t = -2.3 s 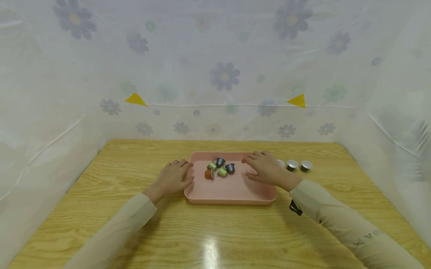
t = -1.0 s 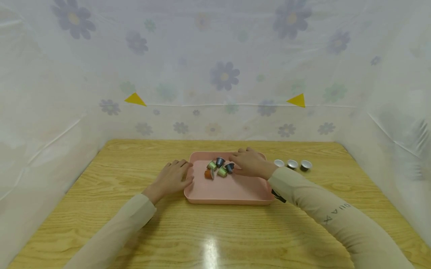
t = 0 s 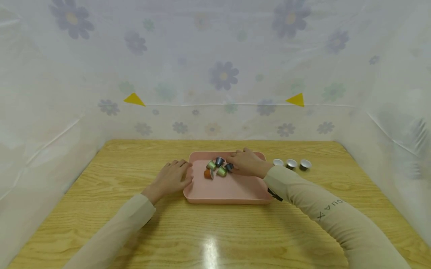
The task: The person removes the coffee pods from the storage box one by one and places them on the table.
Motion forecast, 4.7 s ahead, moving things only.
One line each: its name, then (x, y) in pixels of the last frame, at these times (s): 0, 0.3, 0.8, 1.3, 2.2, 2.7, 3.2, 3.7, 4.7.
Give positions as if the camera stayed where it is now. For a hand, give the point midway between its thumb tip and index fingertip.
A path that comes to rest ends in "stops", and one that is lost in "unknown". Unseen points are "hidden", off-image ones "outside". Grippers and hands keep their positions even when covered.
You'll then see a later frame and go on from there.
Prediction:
dark metallic coffee pod: (229, 167) (229, 168) (230, 169) (231, 169) (234, 170) (235, 170) (237, 169) (244, 166) (257, 161)
right hand: (231, 167) (231, 168) (231, 169) (230, 171) (232, 174) (232, 172) (236, 171) (242, 169) (256, 163)

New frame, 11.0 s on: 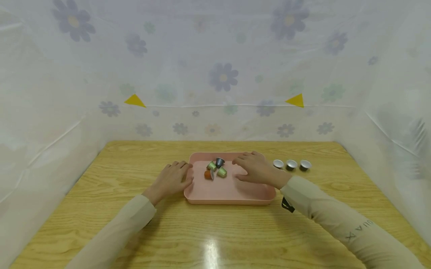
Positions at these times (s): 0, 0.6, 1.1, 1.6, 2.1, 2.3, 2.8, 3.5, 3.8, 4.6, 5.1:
right hand: (236, 171) (229, 168) (224, 170) (222, 173) (222, 173) (221, 173) (220, 175) (220, 175) (220, 176) (221, 174) (225, 173)

